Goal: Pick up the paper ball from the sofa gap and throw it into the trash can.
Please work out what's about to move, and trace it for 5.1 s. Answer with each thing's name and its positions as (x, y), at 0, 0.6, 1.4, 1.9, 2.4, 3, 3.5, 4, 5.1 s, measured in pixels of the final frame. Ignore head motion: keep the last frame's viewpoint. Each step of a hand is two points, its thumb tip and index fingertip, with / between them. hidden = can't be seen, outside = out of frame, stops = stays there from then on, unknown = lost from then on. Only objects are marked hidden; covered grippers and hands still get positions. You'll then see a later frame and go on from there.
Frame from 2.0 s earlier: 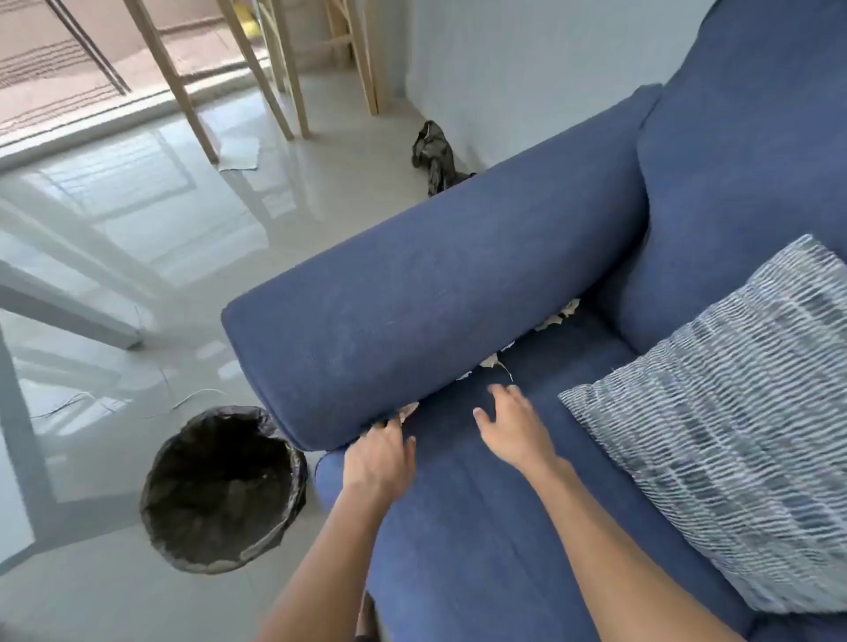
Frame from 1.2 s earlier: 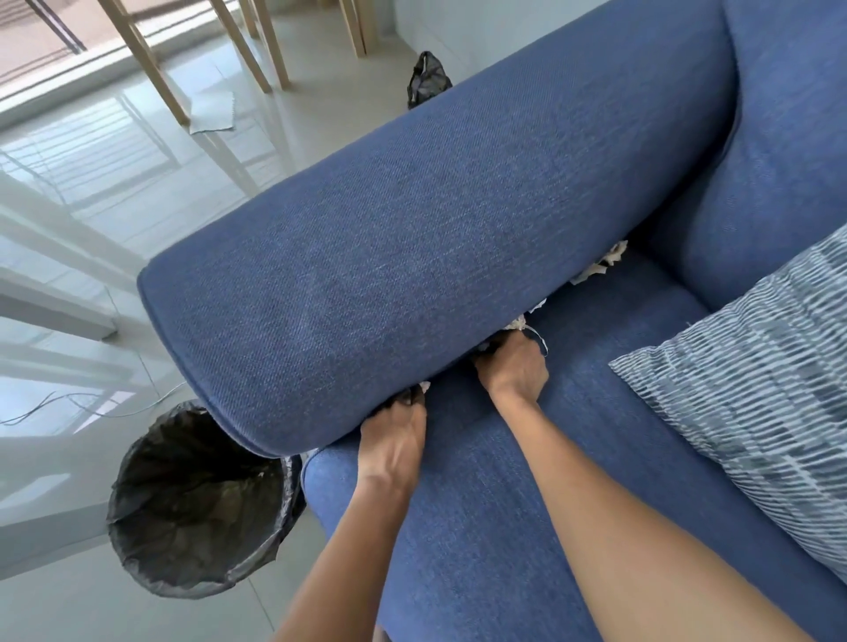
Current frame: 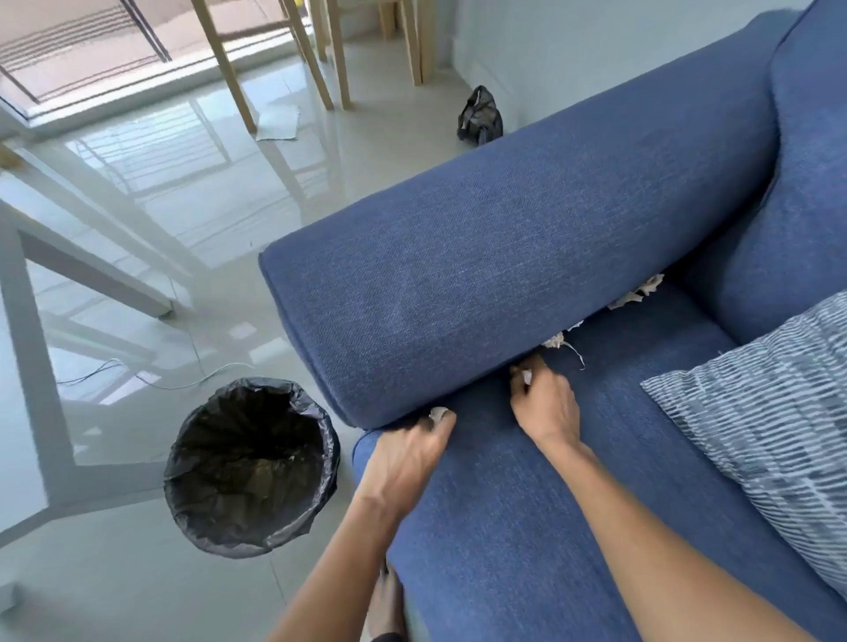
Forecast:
pinkish crumpled paper ball: (438, 414) (295, 491) (274, 471) (281, 471) stops
white crumpled paper ball: (527, 376) (399, 447) (339, 457) (311, 448) (295, 458) stops
left hand: (397, 482)/(428, 440) (240, 529)/(230, 515) (180, 520)/(184, 492) (169, 528)/(175, 496) (274, 517)/(265, 479) (487, 449)/(478, 411) (551, 369)/(541, 343) (560, 340)/(534, 349) (568, 343)/(555, 351)
right hand: (519, 374)/(523, 374) (347, 457)/(351, 464) (255, 481)/(259, 477) (237, 492)/(262, 433) (368, 479)/(377, 453) (558, 382)/(576, 367) (593, 336)/(596, 325) (574, 323)/(588, 321) (578, 321)/(583, 316)

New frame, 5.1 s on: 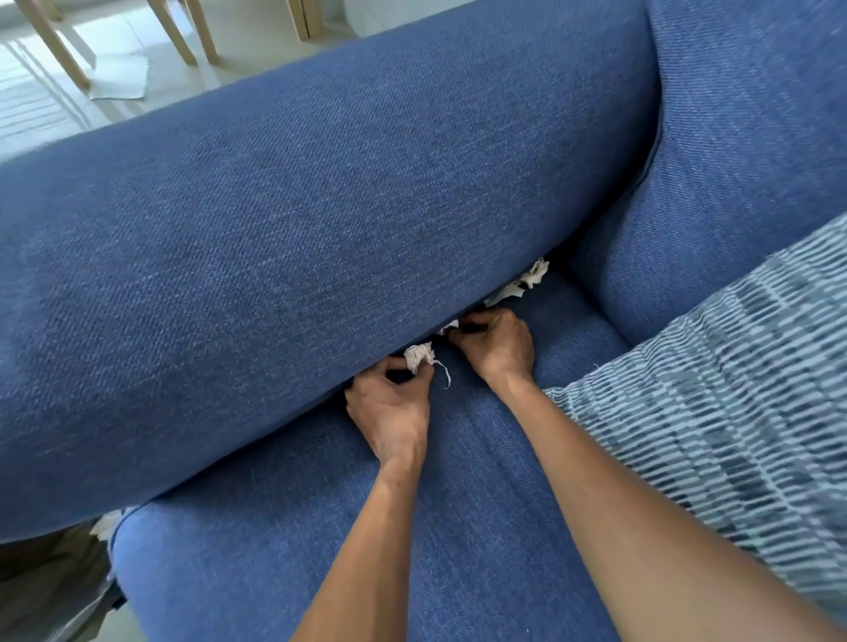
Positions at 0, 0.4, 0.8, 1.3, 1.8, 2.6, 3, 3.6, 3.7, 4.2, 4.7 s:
cream paper ball with a thin tail: (418, 356) (418, 363) (413, 370) (363, 437) (169, 537) (59, 515) (107, 527) stops
white crumpled paper ball: (449, 327) (454, 329) (460, 335) (438, 380) (280, 500) (103, 537) (116, 524) (105, 507) (103, 519) stops
left hand: (429, 356)/(413, 367) (424, 374)/(406, 376) (419, 386)/(396, 389) (336, 489)/(322, 464) outside outside outside outside outside outside (193, 623)/(201, 522)
right hand: (448, 325)/(457, 318) (444, 331)/(455, 338) (452, 342)/(470, 349) (425, 392)/(425, 379) (202, 566)/(162, 576) outside outside outside outside outside/(57, 540) (322, 490)/(364, 426)

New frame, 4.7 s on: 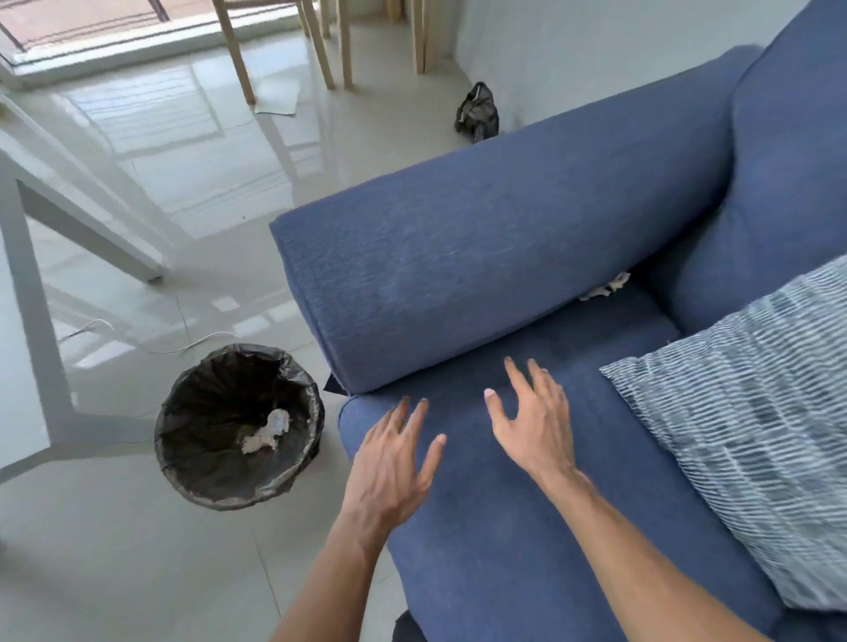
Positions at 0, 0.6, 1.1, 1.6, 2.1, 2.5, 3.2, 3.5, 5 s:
long beige crumpled paper: (606, 286) (606, 286) (604, 288) (609, 291) (618, 303) (627, 304) (554, 364) (512, 392) (179, 492)
left hand: (442, 437)/(423, 398) (560, 343)/(544, 318) (576, 315)/(565, 309) (576, 307)/(583, 308) (581, 310)/(576, 308) (559, 331)/(549, 315) (490, 432)/(471, 398) (429, 474)/(424, 429) (138, 527)/(121, 480)
right hand: (490, 393)/(511, 362) (599, 318)/(621, 302) (615, 288)/(625, 287) (626, 290)/(630, 287) (642, 295)/(642, 279) (608, 305)/(634, 295) (543, 367)/(547, 356) (505, 380)/(502, 387) (242, 446)/(270, 410)

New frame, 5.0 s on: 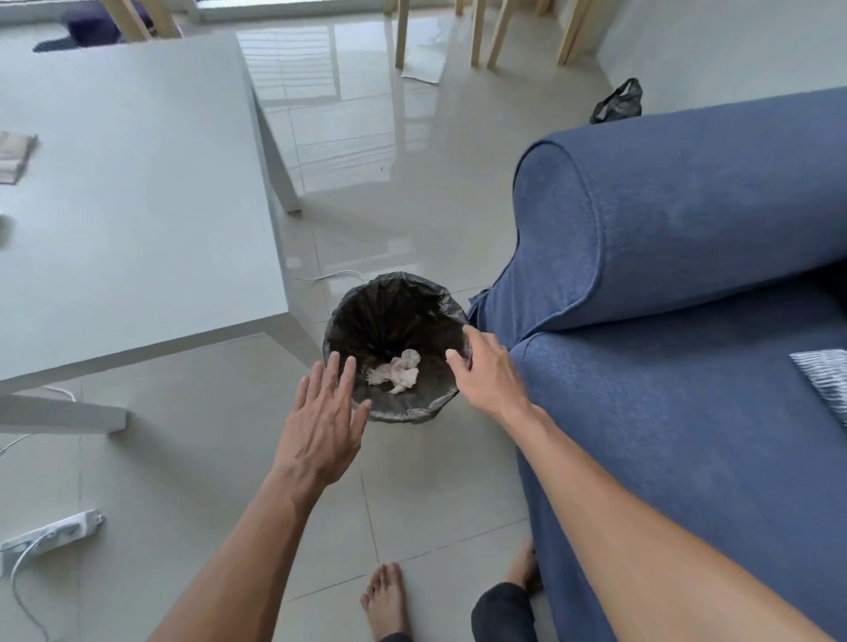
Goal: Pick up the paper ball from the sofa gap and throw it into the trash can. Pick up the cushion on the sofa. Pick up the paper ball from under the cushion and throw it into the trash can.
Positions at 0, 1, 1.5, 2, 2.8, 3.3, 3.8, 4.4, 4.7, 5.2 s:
blue and white striped cushion: (826, 377) (826, 377) outside outside outside outside outside (750, 495) stops
left hand: (367, 397)/(347, 354) (845, 375)/(831, 333) outside outside outside outside outside (818, 520)/(807, 486) outside/(838, 345) (731, 359)/(726, 331)
right hand: (452, 350)/(469, 326) outside outside outside outside outside outside outside outside outside

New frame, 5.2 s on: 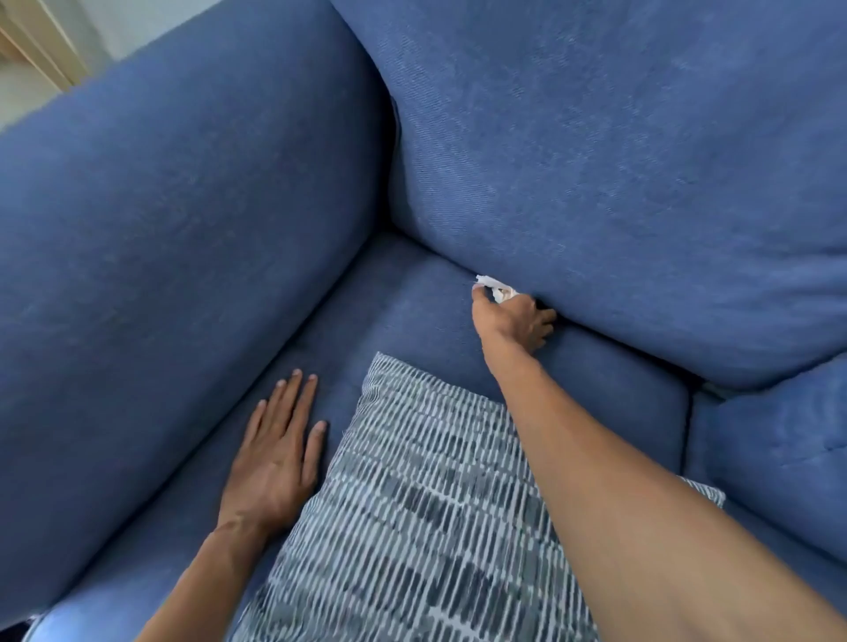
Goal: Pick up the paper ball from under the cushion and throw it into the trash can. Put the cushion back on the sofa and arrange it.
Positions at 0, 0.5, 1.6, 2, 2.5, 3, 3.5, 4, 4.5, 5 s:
blue and white striped cushion: (443, 536) (443, 536) (443, 536) (443, 536) (443, 536) (443, 536) (443, 536) (443, 536) (443, 536) (483, 593)
large cream crumpled paper ball: (498, 289) (492, 291) (268, 449) (118, 641) outside outside outside stops
left hand: (316, 423)/(308, 377) (319, 420)/(310, 375) (242, 453)/(239, 442) outside outside outside outside outside (230, 583)/(210, 522) outside/(343, 507)
right hand: (478, 284)/(512, 305) (494, 296)/(501, 301) (273, 415)/(290, 387) (129, 610)/(184, 491) outside/(94, 583) outside/(90, 580) outside/(83, 582) (128, 618)/(167, 502) (317, 467)/(359, 384) (557, 603)/(602, 519)

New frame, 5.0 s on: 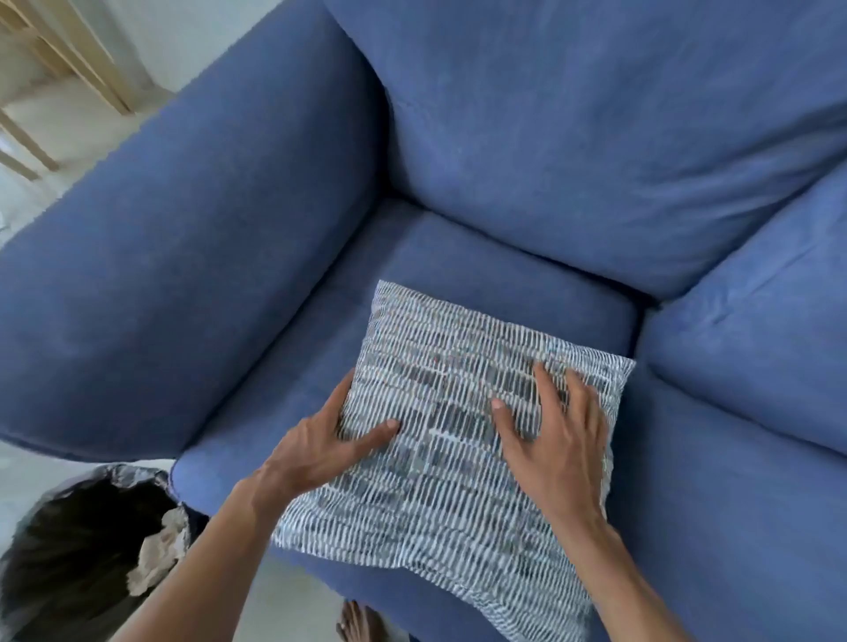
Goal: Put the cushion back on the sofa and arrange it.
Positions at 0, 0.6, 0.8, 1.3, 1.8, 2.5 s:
blue and white striped cushion: (470, 443) (462, 458) (452, 430) (503, 303) (522, 217) (530, 182)
left hand: (397, 419)/(367, 362) (394, 418)/(375, 377) (405, 359)/(396, 341) unknown
right hand: (500, 403)/(539, 368) (531, 488)/(599, 476) (551, 442)/(586, 431) (662, 275)/(661, 271) (681, 233)/(688, 238) (617, 185)/(636, 185)

